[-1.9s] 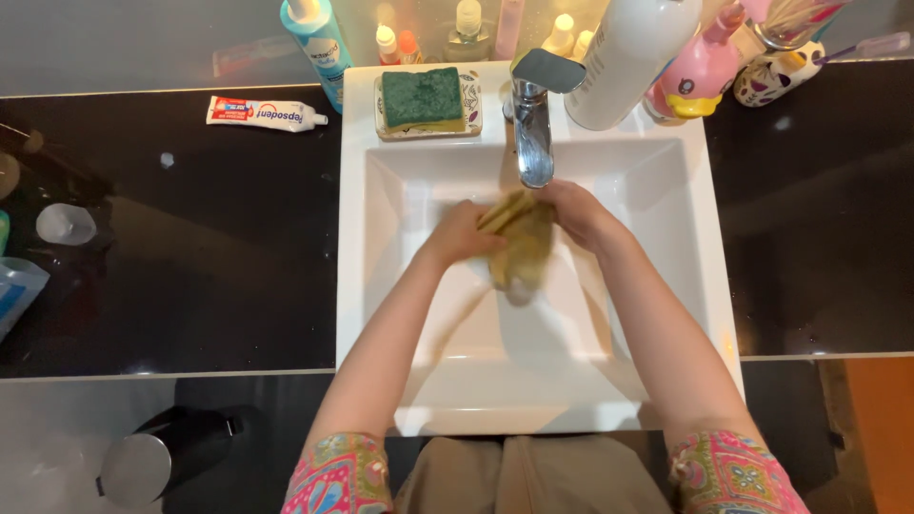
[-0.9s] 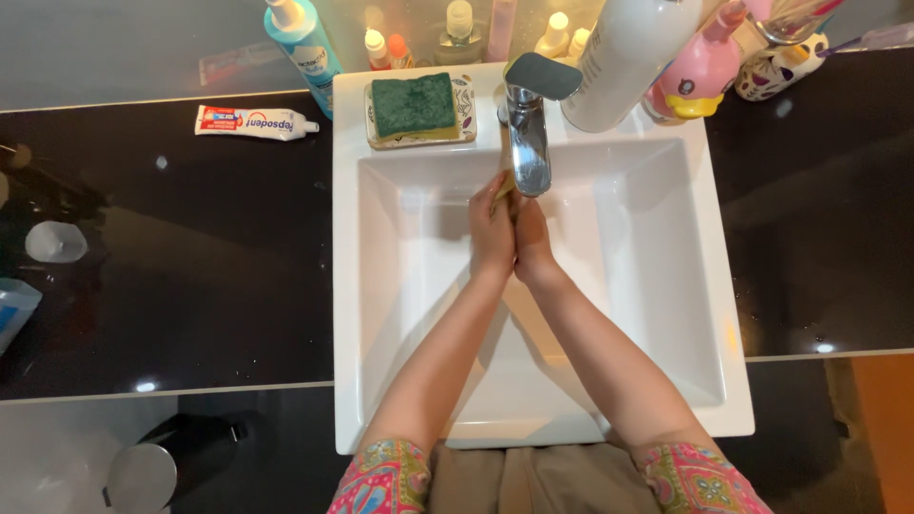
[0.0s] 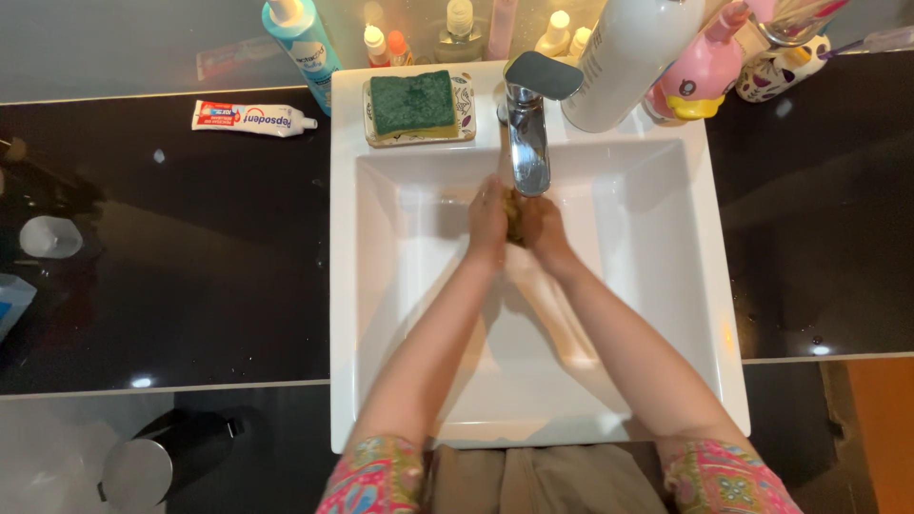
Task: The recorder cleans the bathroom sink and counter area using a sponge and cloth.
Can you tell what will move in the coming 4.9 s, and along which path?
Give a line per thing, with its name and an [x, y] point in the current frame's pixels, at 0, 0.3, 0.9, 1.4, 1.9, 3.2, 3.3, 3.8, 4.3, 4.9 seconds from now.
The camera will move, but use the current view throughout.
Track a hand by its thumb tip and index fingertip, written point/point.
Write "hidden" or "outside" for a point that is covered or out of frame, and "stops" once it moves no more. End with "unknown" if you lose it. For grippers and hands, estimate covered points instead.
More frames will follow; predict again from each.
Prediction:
yellow cleaning cloth: [514, 217] [525, 217] [506, 223] [547, 207] [489, 209] [503, 214] [499, 199] [491, 212] [516, 205] [506, 212]
left hand: [488, 181]/[502, 188] [495, 225]/[492, 194] [427, 210]/[425, 202] [527, 223]/[531, 202] [458, 185]/[468, 181] [449, 177]/[474, 198] [452, 168]/[476, 189] [460, 177]/[491, 193] [504, 173]/[492, 186] [496, 182]/[494, 195]
right hand: [520, 187]/[513, 220] [547, 221]/[543, 205] [584, 203]/[584, 199] [584, 191]/[582, 191] [517, 182]/[507, 173] [545, 171]/[522, 189] [541, 168]/[515, 181] [501, 180]/[495, 187] [548, 179]/[529, 191] [519, 176]/[501, 189]

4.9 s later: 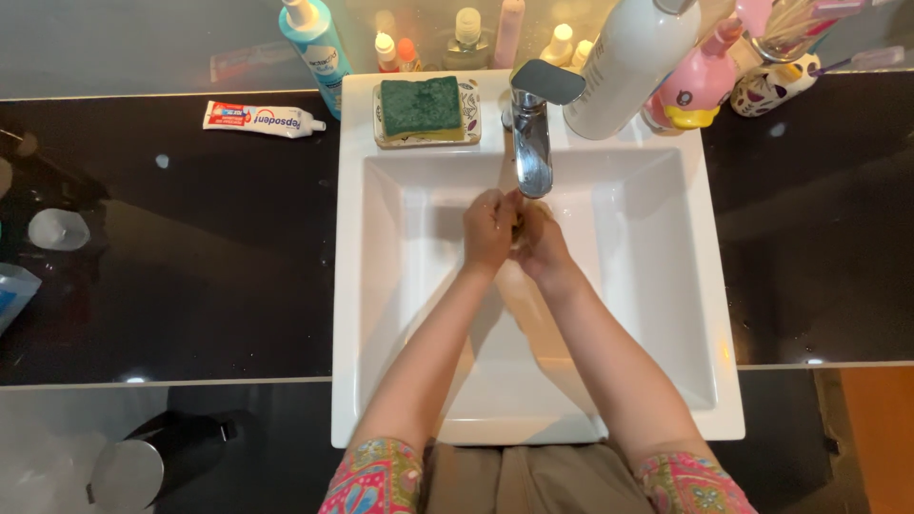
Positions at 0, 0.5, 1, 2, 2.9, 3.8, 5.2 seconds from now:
yellow cleaning cloth: [518, 227] [510, 244] [513, 250] [507, 270] hidden hidden [529, 295]
left hand: [510, 197]/[506, 210] [493, 205]/[520, 212] [509, 254]/[517, 256] [488, 257]/[480, 244] [536, 324]/[534, 330] [521, 288]/[516, 280] [515, 282]/[518, 265]
right hand: [532, 192]/[513, 204] [537, 199]/[525, 227] [541, 211]/[524, 222] [514, 270]/[560, 212] [527, 249]/[519, 270] [528, 219]/[521, 251] [533, 295]/[534, 280]

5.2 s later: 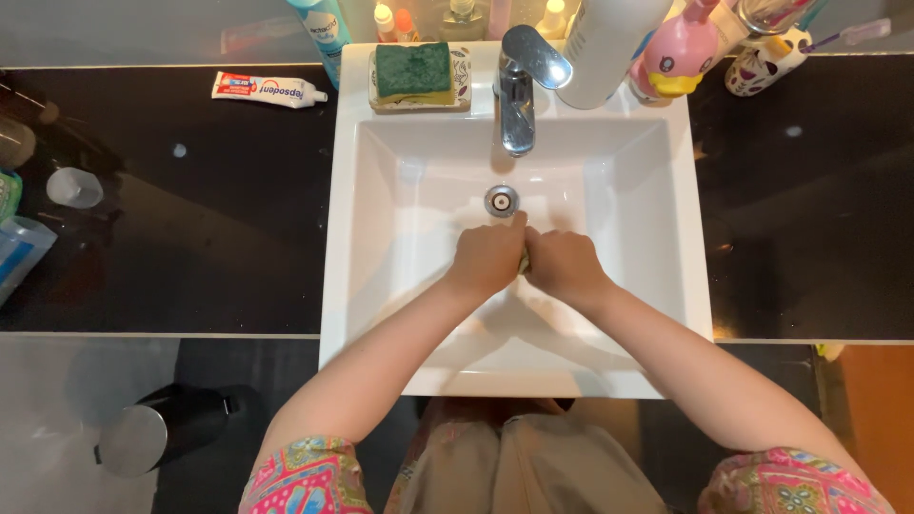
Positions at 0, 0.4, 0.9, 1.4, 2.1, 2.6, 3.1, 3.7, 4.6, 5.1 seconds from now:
yellow cleaning cloth: [524, 261] [539, 292] [568, 272] [536, 256] [550, 238] [559, 267] [551, 255] [554, 291] outside [826, 513]
left hand: [511, 249]/[514, 232] [531, 234]/[529, 231] [536, 237]/[544, 226] [551, 275]/[539, 284] [537, 218]/[551, 210] [568, 237]/[558, 241] [536, 260]/[551, 230] [508, 260]/[520, 267] [825, 445]/[821, 444] [797, 490]/[814, 469]
right hand: [528, 261]/[529, 247] [513, 276]/[513, 257] [533, 270]/[526, 241] [549, 285]/[535, 231] [539, 252]/[543, 250] [542, 296]/[561, 283] [545, 277]/[551, 252] [626, 296]/[618, 277] outside outside

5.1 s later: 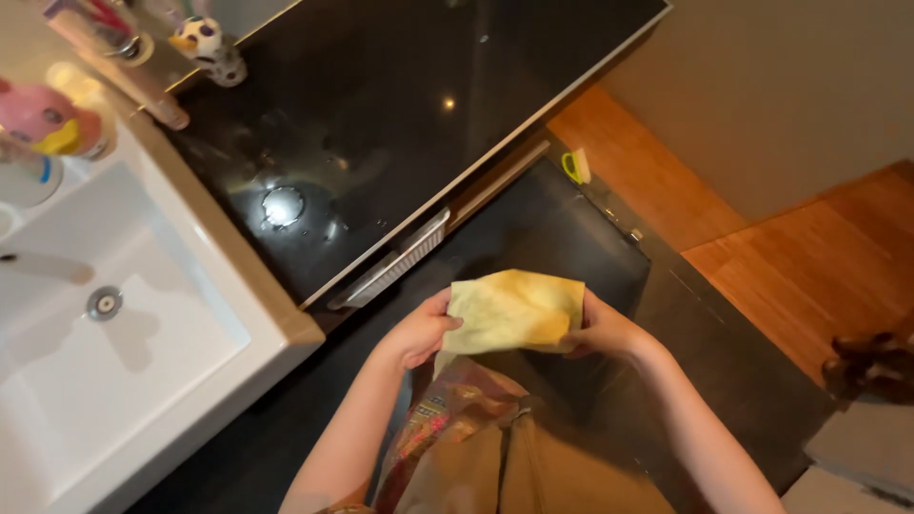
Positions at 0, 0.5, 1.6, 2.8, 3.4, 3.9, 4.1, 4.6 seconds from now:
yellow cleaning cloth: [514, 313] [532, 187] outside outside outside outside [436, 4] outside
left hand: [465, 319]/[480, 290] [477, 204]/[451, 170] outside outside [523, 11]/outside [435, 105]/[399, 97] [422, 109]/[386, 103] [436, 96]/[402, 90]
right hand: [561, 336]/[556, 293] [597, 172]/[599, 164] [511, 2]/outside outside [526, 17]/outside outside [442, 38]/[422, 29] outside

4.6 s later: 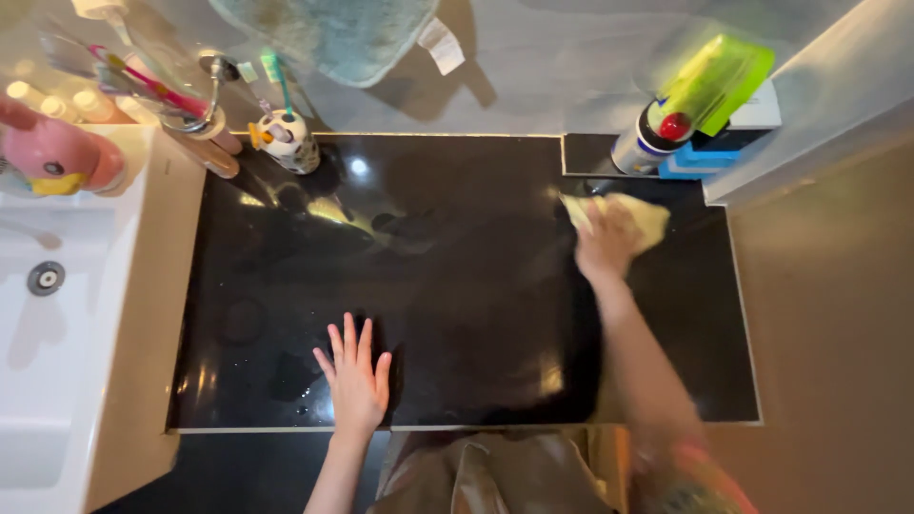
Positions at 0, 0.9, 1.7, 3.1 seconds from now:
yellow cleaning cloth: [617, 223] [702, 237] [644, 204] [731, 268]
left hand: [387, 354]/[365, 322] [418, 354]/[396, 319] [425, 348]/[405, 312] [429, 342]/[407, 305]
right hand: [574, 232]/[584, 210] [668, 253]/[691, 225] [600, 212]/[623, 193] [699, 270]/[727, 248]

